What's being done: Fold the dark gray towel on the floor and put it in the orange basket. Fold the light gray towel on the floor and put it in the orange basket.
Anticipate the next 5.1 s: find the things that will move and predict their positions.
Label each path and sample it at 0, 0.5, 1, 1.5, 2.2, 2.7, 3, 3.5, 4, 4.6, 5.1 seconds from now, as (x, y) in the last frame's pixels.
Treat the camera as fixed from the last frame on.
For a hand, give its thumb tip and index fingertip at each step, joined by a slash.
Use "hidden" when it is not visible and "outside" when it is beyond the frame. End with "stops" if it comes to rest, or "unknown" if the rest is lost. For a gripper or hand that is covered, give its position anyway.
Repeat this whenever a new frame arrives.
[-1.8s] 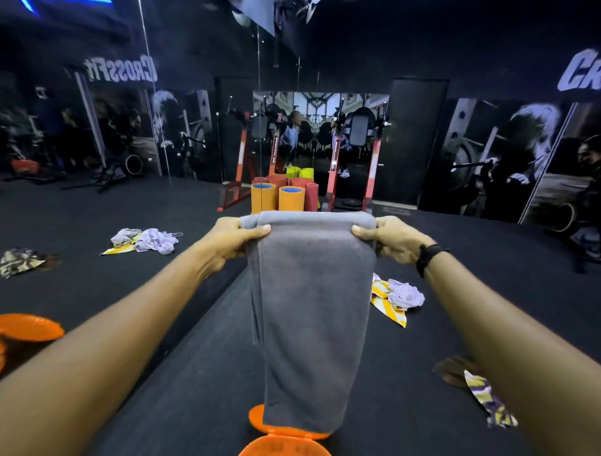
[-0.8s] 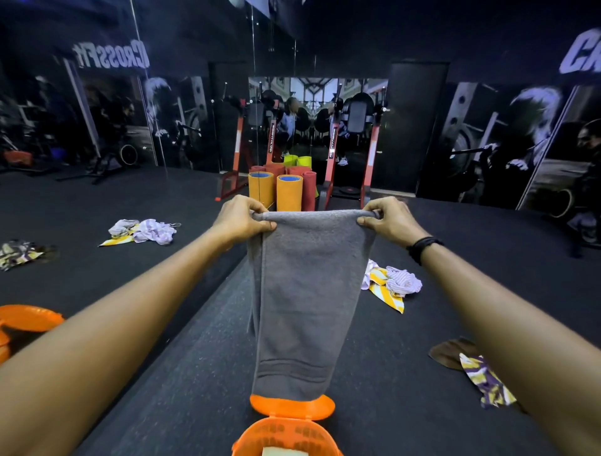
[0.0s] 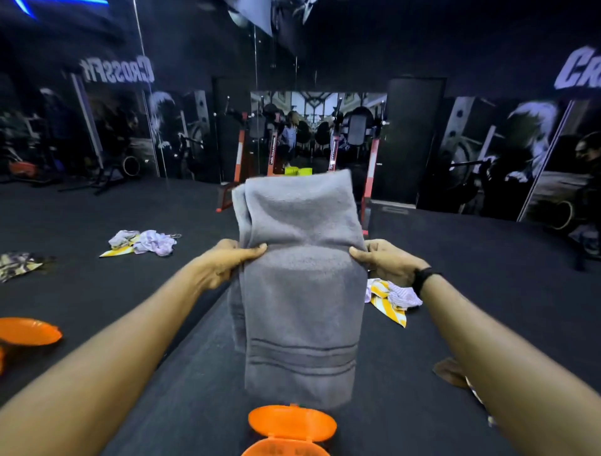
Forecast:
dark gray towel: (300, 287) (298, 300) (297, 309) (299, 282) (303, 258) (305, 278) (306, 322) (323, 396) outside outside outside
left hand: (272, 250)/(263, 255) (270, 256)/(240, 236) (271, 276)/(261, 268) (252, 252)/(234, 247) (257, 248)/(260, 242) (260, 269)/(255, 269) (263, 319)/(255, 313) (251, 390)/(248, 384) outside/(252, 450) (260, 408)/(255, 397) (241, 264)/(234, 253)
right hand: (349, 255)/(341, 263) (342, 253)/(355, 229) (348, 264)/(353, 261) (337, 261)/(352, 245) (347, 245)/(345, 231) (339, 262)/(343, 251) (320, 306)/(330, 296) (331, 392)/(340, 383) outside (305, 410)/(311, 395) (304, 254)/(313, 245)

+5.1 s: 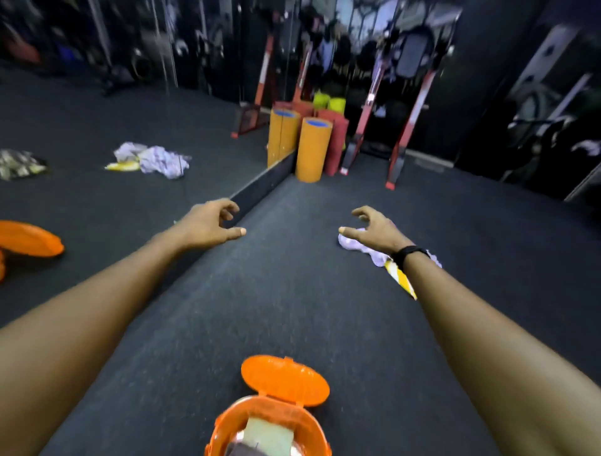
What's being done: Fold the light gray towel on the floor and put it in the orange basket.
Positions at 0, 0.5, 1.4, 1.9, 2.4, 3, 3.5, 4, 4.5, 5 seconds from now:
left hand: (243, 227)/(235, 206) (63, 88)/(28, 30) unknown
right hand: (339, 225)/(352, 210) (252, 89)/(277, 70) unknown

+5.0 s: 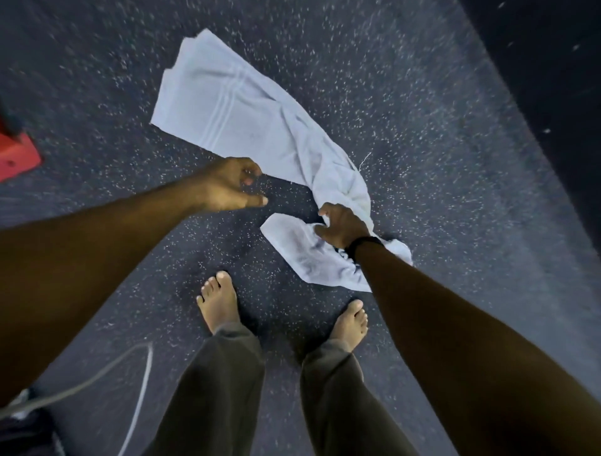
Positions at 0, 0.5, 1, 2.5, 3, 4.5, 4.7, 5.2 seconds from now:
light gray towel: (299, 155) (299, 153) (405, 8) hidden hidden hidden hidden hidden

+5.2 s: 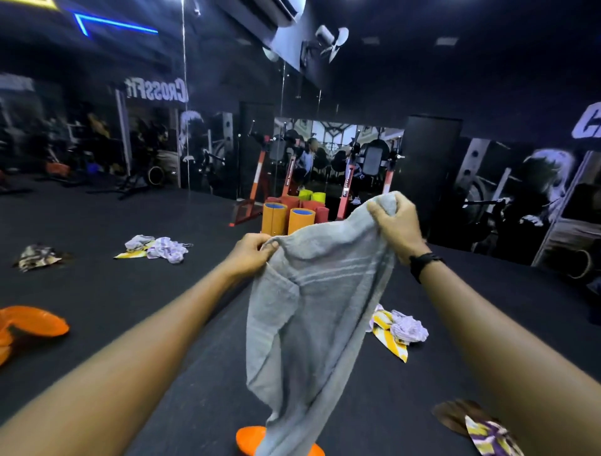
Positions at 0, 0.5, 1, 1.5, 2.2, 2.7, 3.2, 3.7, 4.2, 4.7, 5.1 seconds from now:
light gray towel: (312, 324) (299, 323) (288, 310) (282, 308) (264, 311) (264, 313) (274, 307) (264, 305) (279, 313) (308, 284) (306, 317)
left hand: (277, 244)/(278, 256) (278, 241)/(279, 239) (254, 236)/(248, 248) (280, 228)/(278, 224) (280, 223)/(282, 220) (275, 229)/(283, 228) (253, 206)/(262, 207) (228, 201)/(231, 197) (237, 224)/(241, 224) (284, 259)/(278, 261) (279, 233)/(276, 235)
right hand: (362, 206)/(369, 209) (301, 236)/(315, 237) (310, 212)/(324, 218) (310, 204)/(317, 208) (280, 229)/(282, 227) (291, 235)/(289, 224) (294, 272)/(303, 259) (319, 222)/(338, 229) (330, 236)/(339, 233) (346, 251)/(347, 259) (359, 235)/(352, 237)

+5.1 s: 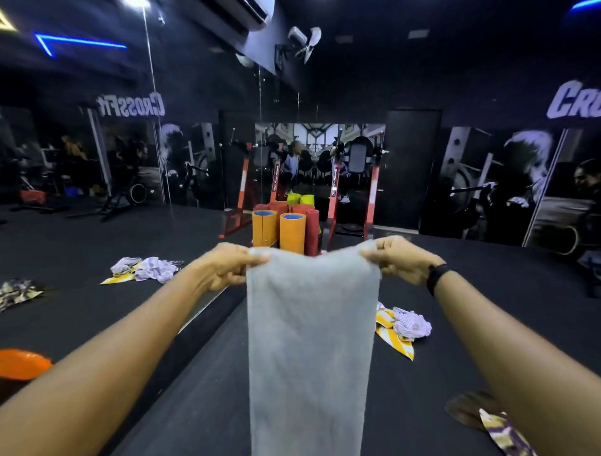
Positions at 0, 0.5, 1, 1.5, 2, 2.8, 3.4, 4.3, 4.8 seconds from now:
light gray towel: (310, 348) (304, 355) (293, 350) (288, 353) (293, 311) (294, 323) (294, 322) (299, 343) (303, 311)
left hand: (269, 255)/(267, 256) (261, 271)/(260, 274) (251, 268)/(254, 272) (243, 252)/(243, 262) (245, 225)/(240, 227) (248, 248)/(243, 223) (242, 254)/(247, 231) (257, 273)/(246, 268) (260, 268)/(256, 274)
right hand: (360, 247)/(352, 250) (348, 266)/(346, 270) (340, 264)/(336, 265) (343, 256)/(340, 261) (344, 232)/(343, 229) (339, 244)/(350, 234) (345, 231)/(351, 238) (350, 255)/(356, 259) (346, 266)/(346, 274)

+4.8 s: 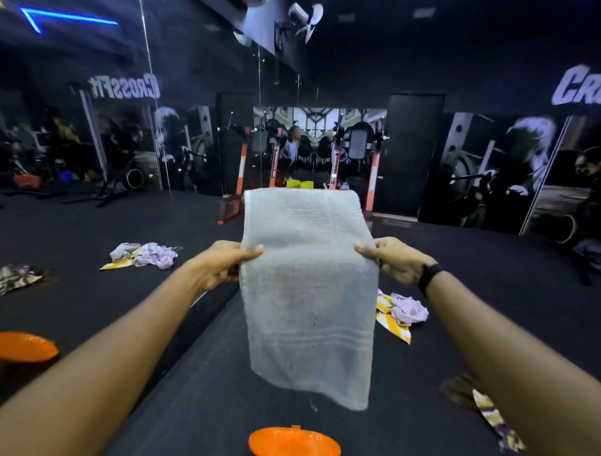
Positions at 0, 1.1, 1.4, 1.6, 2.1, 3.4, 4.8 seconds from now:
light gray towel: (310, 293) (306, 285) (310, 305) (303, 292) (312, 290) (316, 245) (327, 424)
left hand: (267, 251)/(263, 257) (263, 240)/(257, 228) (269, 272)/(258, 245) (261, 268)/(258, 254) (274, 268)/(263, 262) (279, 257)/(275, 234) (238, 404)/(239, 405)
right hand: (353, 249)/(353, 258) (350, 241)/(346, 226) (351, 262)/(354, 239) (349, 266)/(352, 254) (345, 273)/(342, 264) (360, 254)/(352, 259) (330, 414)/(336, 406)

